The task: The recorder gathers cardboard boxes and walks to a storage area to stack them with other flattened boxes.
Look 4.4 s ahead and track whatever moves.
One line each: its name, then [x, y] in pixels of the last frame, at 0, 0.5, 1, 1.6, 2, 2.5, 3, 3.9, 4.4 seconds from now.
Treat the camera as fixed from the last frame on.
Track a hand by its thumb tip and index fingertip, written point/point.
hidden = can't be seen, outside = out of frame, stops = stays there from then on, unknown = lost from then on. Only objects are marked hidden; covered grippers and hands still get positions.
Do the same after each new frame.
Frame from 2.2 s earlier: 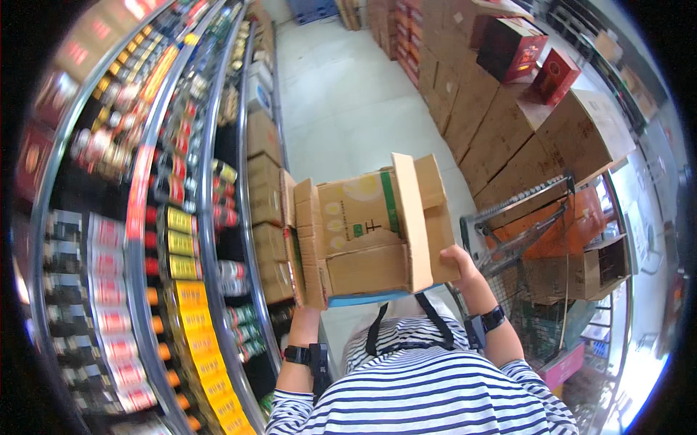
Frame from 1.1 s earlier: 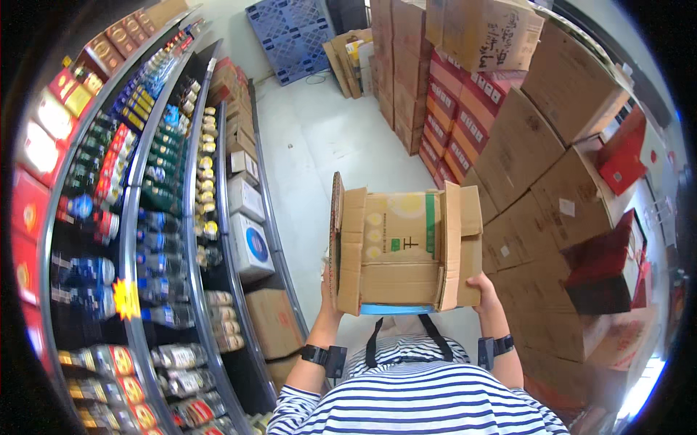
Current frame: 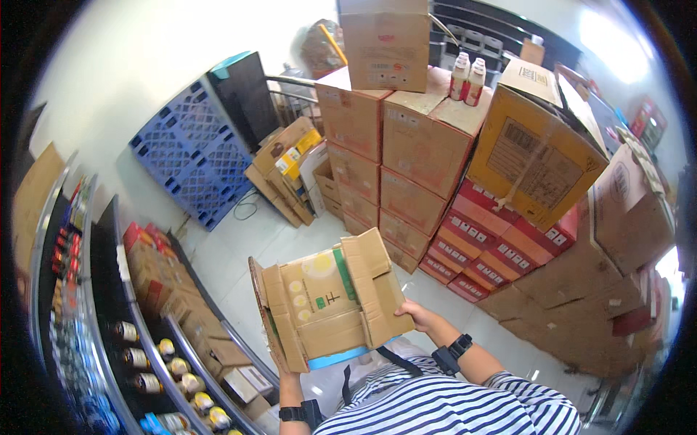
flattened brown cardboard with green stripe: [329, 300] [272, 247] [258, 202] [293, 178] [292, 204] [282, 223] [269, 245] [260, 245] [268, 229]
light blue snack carton: [338, 358] [277, 292] [255, 233] [270, 197] [273, 216] [276, 235] [273, 258] [269, 250] [269, 250]
crumpled white paper: hidden hidden hidden [262, 170] [257, 205] [254, 228] [251, 240] [247, 258] [249, 246]
left hand: [292, 339]/[293, 336] [242, 286]/[237, 280] [226, 219]/[232, 219] [259, 168]/[266, 174] [256, 202]/[262, 206] [255, 225]/[263, 230] [249, 256]/[256, 258] [245, 255]/[250, 257] [244, 243]/[250, 246]
right hand: [397, 310]/[383, 296] [317, 249]/[313, 247] [289, 203]/[290, 202] [301, 198]/[307, 196] [303, 209]/[309, 209] [302, 226]/[304, 225] [288, 238]/[287, 237] [266, 239]/[273, 233] [286, 224]/[292, 222]

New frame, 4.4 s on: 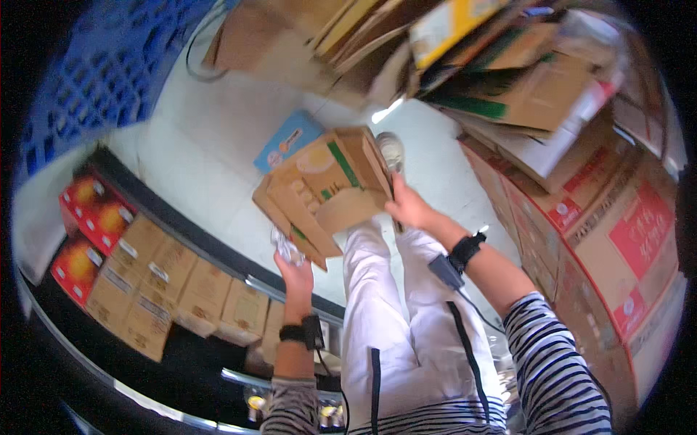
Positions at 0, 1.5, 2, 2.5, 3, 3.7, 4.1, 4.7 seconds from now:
flattened brown cardboard with green stripe: [327, 191] [563, 156] [573, 142] [601, 154] [648, 83] [646, 131] [646, 127] hidden
crumpled white paper: [288, 249] [631, 153] [611, 129] [646, 123] [618, 88] [567, 43] [556, 70] [580, 97]
left hand: [274, 246]/[284, 232] [639, 161]/[643, 147] [633, 131]/[632, 115] [653, 131]/[658, 117] unknown
right hand: [387, 201]/[392, 172] [542, 158]/[540, 147] [567, 144]/[561, 142] [592, 182]/[586, 173] unknown

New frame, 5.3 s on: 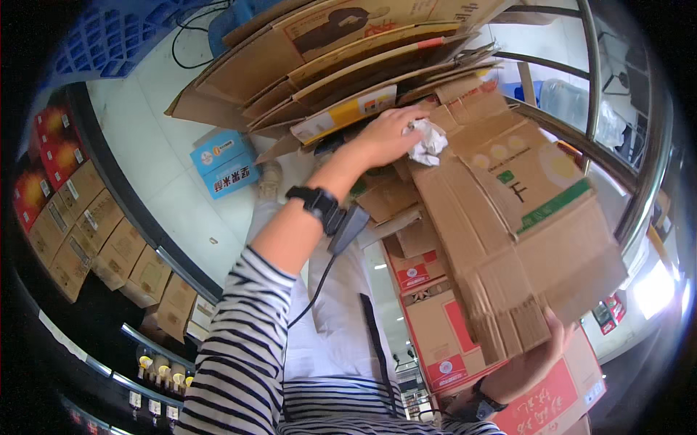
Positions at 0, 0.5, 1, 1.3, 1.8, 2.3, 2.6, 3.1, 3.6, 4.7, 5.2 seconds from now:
flattened brown cardboard with green stripe: [514, 215] [512, 201] [510, 181] [487, 110] [425, 70] [409, 95] [418, 92] [389, 113] [389, 113] [389, 113] hidden
light blue snack carton: [225, 164] [225, 164] [225, 164] [225, 164] [225, 164] [225, 164] [225, 164] [225, 164] [230, 161] [229, 213] [215, 225]
crumpled white paper: [427, 141] [431, 124] [423, 124] [401, 116] [373, 124] [361, 159] [330, 159] [276, 170] stops
left hand: [418, 131]/[424, 111] [427, 115]/[428, 118] [426, 115]/[425, 123] [392, 102]/[397, 105] [362, 114]/[374, 117] [347, 152]/[346, 151] [317, 159]/[317, 154] [258, 184]/[250, 177] [219, 172]/[214, 172] [201, 275]/[202, 260] [213, 229]/[221, 219]
right hand: [559, 322]/[567, 305] [550, 290]/[554, 263] [573, 247]/[573, 220] [573, 91]/[558, 90] [489, 36]/[464, 30] [401, 88]/[399, 91] [401, 88]/[410, 86] [282, 180]/[283, 168] [254, 155]/[259, 139] [271, 193]/[283, 184] [246, 241]/[253, 212]

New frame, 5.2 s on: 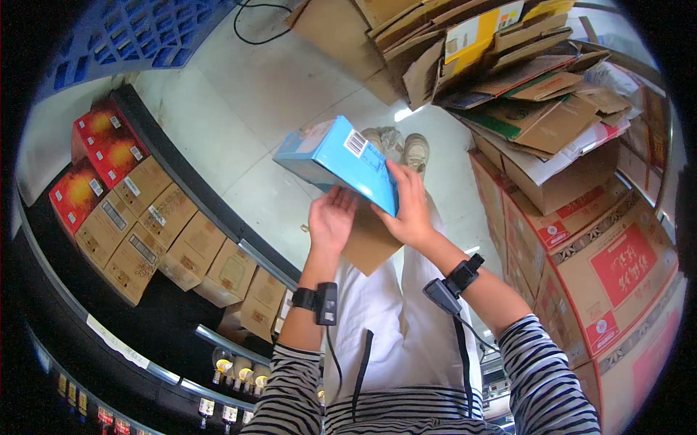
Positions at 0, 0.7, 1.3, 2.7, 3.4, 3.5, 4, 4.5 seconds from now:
light blue snack carton: [343, 179] [370, 180] [378, 162] [379, 183] [389, 199] [395, 200] [380, 226] [376, 236]
left hand: [330, 194]/[337, 182] [376, 189]/[360, 166] [369, 182]/[364, 169] [343, 194]/[339, 194] [349, 207]/[345, 190] [347, 207]/[347, 195] [377, 249]/[386, 234] [366, 273]/[363, 259]
right hand: [381, 201]/[394, 159] [397, 209]/[399, 166] [389, 212]/[394, 181] [416, 188]/[415, 175] [462, 184]/[434, 189] [463, 185]/[440, 191] [446, 193]/[426, 204] [442, 205]/[429, 216]

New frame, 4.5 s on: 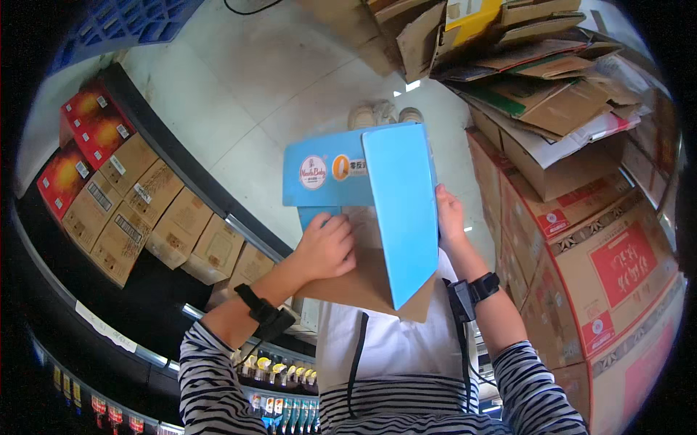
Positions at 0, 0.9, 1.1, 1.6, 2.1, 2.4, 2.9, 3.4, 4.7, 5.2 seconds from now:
light blue snack carton: [365, 212] [380, 249] [378, 243] [315, 262] [352, 202] [480, 180] [600, 173] [619, 186] [599, 44] [586, 52]
left hand: [353, 253]/[350, 237] [323, 274]/[316, 269] [284, 241]/[286, 232] [289, 280]/[324, 272] [271, 261]/[327, 243] [403, 271]/[402, 218] [558, 169]/[555, 157] [575, 183]/[573, 178] [554, 32]/[555, 39] [536, 62]/[534, 57]
right hand: [439, 183]/[423, 194] [460, 222]/[446, 243] [439, 222]/[431, 245] [370, 289]/[388, 278] [419, 300]/[414, 287] [490, 317]/[489, 312] [638, 236]/[631, 241] [667, 229]/[662, 239] unknown

